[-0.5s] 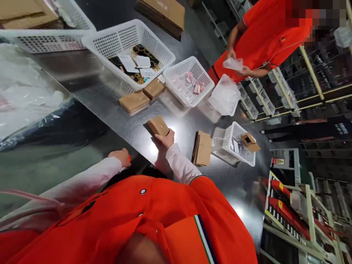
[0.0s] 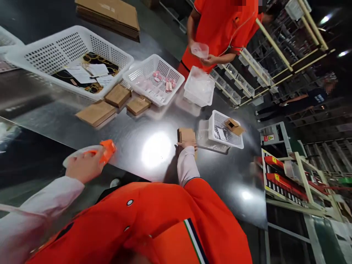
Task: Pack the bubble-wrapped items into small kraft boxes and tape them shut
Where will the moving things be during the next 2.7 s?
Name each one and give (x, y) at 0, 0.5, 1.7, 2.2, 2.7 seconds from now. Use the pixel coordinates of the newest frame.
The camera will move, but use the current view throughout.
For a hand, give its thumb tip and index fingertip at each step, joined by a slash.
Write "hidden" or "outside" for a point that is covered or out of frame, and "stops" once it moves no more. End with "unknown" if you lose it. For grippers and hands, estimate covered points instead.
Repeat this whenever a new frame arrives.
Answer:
orange tape dispenser: (95, 154) (99, 133) stops
small kraft box: (187, 137) (162, 152) (148, 151) (148, 148) (143, 149)
left hand: (104, 159)/(101, 149) (165, 141)/(160, 128) (152, 145)/(149, 129) (149, 141)/(148, 131) (146, 141)/(151, 133)
right hand: (177, 144)/(194, 140) (155, 149)/(161, 141) (149, 149)/(153, 140) (148, 141)/(150, 139) (149, 146)/(144, 146)

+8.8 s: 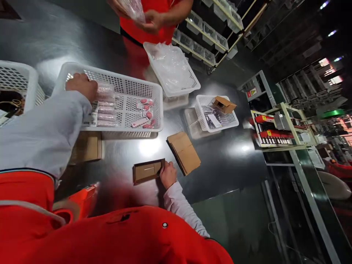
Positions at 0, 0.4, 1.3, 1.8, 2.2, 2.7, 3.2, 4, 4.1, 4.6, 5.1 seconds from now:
orange tape dispenser: (74, 207) (74, 207) (74, 207) (74, 207) (74, 207) (74, 207) (74, 207) (74, 207) (74, 207) (74, 207) (94, 245)
small kraft box: (149, 171) (147, 178) (143, 172) (143, 173) (149, 173) (142, 172) (141, 176) (146, 177) (147, 178) (142, 182) (133, 195)
bubble-wrapped pink item: (103, 90) (157, 167) (144, 172) (144, 172) (152, 170) (149, 170) (143, 174) hidden hidden hidden hidden
small pink packet: hidden hidden (146, 114) (145, 114) (154, 168) hidden hidden hidden hidden hidden hidden
left hand: (101, 90)/(91, 87) (151, 170)/(150, 163) unknown
right hand: (164, 169)/(163, 165) (165, 167)/(164, 165) (160, 168)/(159, 165) (160, 166)/(159, 165) (160, 165)/(159, 164) (153, 167)/(155, 166) (143, 178)/(147, 175) (149, 174)/(150, 165) (150, 173)/(150, 164) (151, 167)/(149, 167) (140, 177)/(139, 175)

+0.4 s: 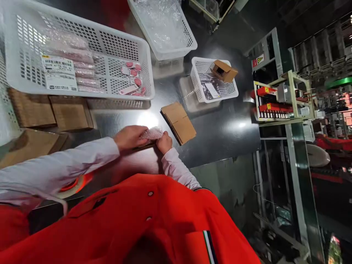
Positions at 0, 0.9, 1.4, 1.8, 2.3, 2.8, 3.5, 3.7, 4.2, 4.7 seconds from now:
orange tape dispenser: (74, 185) (74, 185) (74, 185) (74, 185) (74, 185) (74, 185) (74, 185) (74, 185) (74, 185) (100, 194)
small kraft box: (142, 145) (137, 140) (137, 141) (143, 141) (136, 140) (136, 143) (141, 145) (142, 146) (138, 149) (131, 160)
bubble-wrapped pink item: (150, 135) (138, 140) (138, 140) (146, 138) (143, 139) (138, 142) hidden hidden hidden hidden
small pink packet: hidden (132, 76) (130, 77) (147, 136) hidden hidden hidden hidden hidden hidden
right hand: (159, 136)/(158, 135) (154, 136)/(153, 135) (154, 135)/(153, 134) (153, 134)/(153, 133) (147, 135)/(149, 135) (138, 146)/(142, 143) (144, 142)/(144, 134) (145, 142)/(144, 134) (145, 136)/(143, 136) (135, 145)/(135, 144)

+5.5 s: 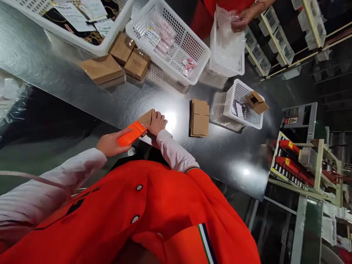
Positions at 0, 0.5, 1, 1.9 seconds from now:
orange tape dispenser: (129, 136) (116, 149) (138, 132) (108, 152)
small kraft box: (146, 122) (134, 131) (153, 124) (135, 137)
left hand: (131, 145)/(129, 129) (115, 159)/(116, 145) (138, 140)/(140, 126) (108, 159)/(113, 145)
right hand: (142, 121)/(153, 109) (131, 128)/(142, 116) (159, 125)/(160, 113) (142, 142)/(134, 127)

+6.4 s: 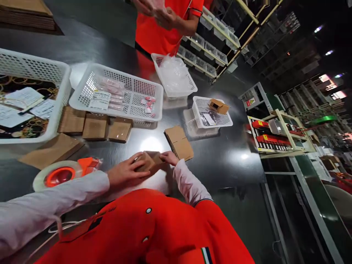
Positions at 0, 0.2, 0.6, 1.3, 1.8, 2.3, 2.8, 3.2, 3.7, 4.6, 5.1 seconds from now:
orange tape dispenser: (66, 175) (66, 175) (66, 175) (66, 175) (66, 175) (66, 175) (66, 175) (66, 175) (66, 175) (66, 175) (70, 183)
small kraft box: (150, 162) (150, 158) (149, 160) (148, 156) (149, 158) (143, 157) (145, 157) (143, 157) (142, 161) (143, 168) (133, 176)
bubble-wrapped pink item: (113, 84) (113, 84) (117, 86) (148, 122) (154, 155) (143, 158) (151, 157) hidden hidden hidden hidden
small pink packet: hidden hidden hidden hidden (149, 111) (150, 108) (151, 155) hidden hidden hidden hidden
left hand: (138, 173)/(147, 174) (129, 134)/(136, 135) (112, 84)/(112, 85) (145, 125)/(142, 120) (153, 155)/(152, 155) (156, 109)/(152, 109) (148, 157)/(148, 158) (144, 157)/(143, 157) (149, 169)/(144, 170) (151, 170)/(142, 161) (86, 182)/(76, 171)

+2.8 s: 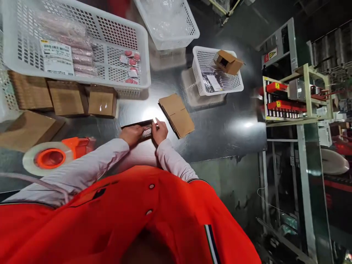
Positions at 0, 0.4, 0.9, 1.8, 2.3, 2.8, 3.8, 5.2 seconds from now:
orange tape dispenser: (58, 155) (58, 155) (58, 155) (58, 155) (60, 165) (122, 171) (113, 182) (123, 175)
small kraft box: (140, 132) (137, 133) (137, 137) (140, 143) (132, 151) (132, 149) (128, 151) (138, 146)
left hand: (143, 133)/(143, 133) (137, 133)/(137, 132) (146, 145)/(141, 145) (149, 145)/(137, 136) (80, 161)/(65, 150) (132, 169)/(121, 155) (124, 179)/(115, 166) (136, 168)/(130, 158)
right hand: (152, 123)/(151, 121) (143, 132)/(138, 131) (142, 141)/(144, 136) (145, 131)/(145, 132) (136, 136)/(135, 139) (134, 137)/(133, 137) (132, 139)/(131, 137) (146, 154)/(129, 141)

